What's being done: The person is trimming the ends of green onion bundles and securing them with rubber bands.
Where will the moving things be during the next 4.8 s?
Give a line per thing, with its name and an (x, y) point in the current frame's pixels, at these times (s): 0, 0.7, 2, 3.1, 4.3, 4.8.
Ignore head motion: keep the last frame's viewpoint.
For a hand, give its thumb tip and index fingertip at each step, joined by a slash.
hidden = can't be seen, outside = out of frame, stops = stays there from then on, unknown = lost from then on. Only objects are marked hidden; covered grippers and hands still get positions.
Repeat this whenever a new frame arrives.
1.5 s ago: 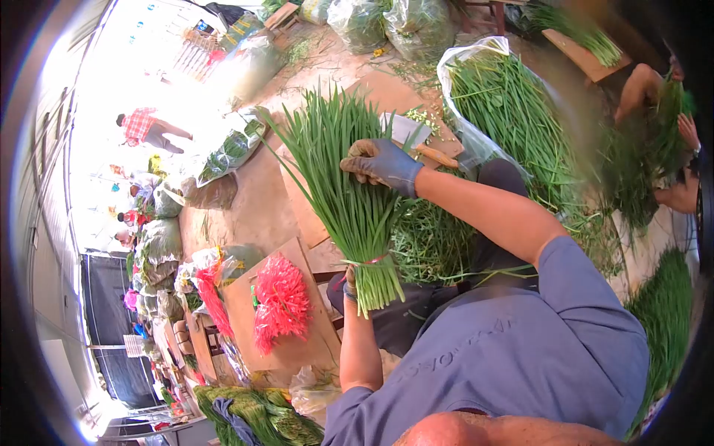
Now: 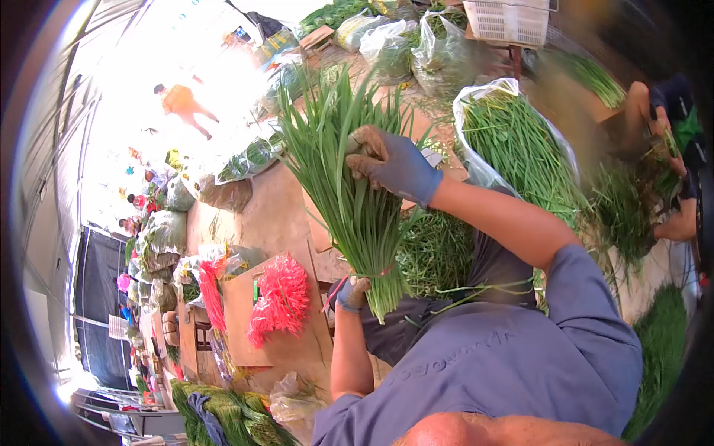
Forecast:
right hand: (349, 160)/(348, 154) (360, 147)/(368, 171) (356, 163)/(346, 143) (344, 126)/(337, 113) (383, 197)/(391, 196) (353, 105)/(351, 131)

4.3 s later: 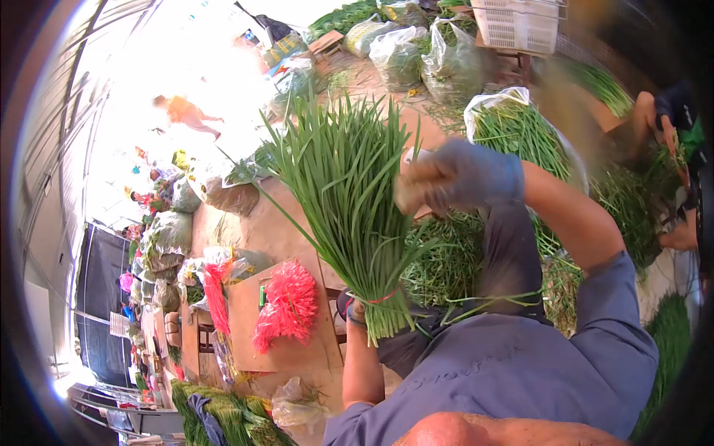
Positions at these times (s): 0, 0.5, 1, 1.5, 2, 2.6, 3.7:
banded bundle of green onions: hidden hidden hidden (363, 220) (367, 213) (375, 214) (355, 198)
right hand: (406, 210)/(412, 209) (378, 114)/(374, 140) (419, 223)/(417, 220) (371, 183)/(376, 186) (356, 154)/(358, 136) (357, 158)/(367, 162) (442, 186)/(439, 165)

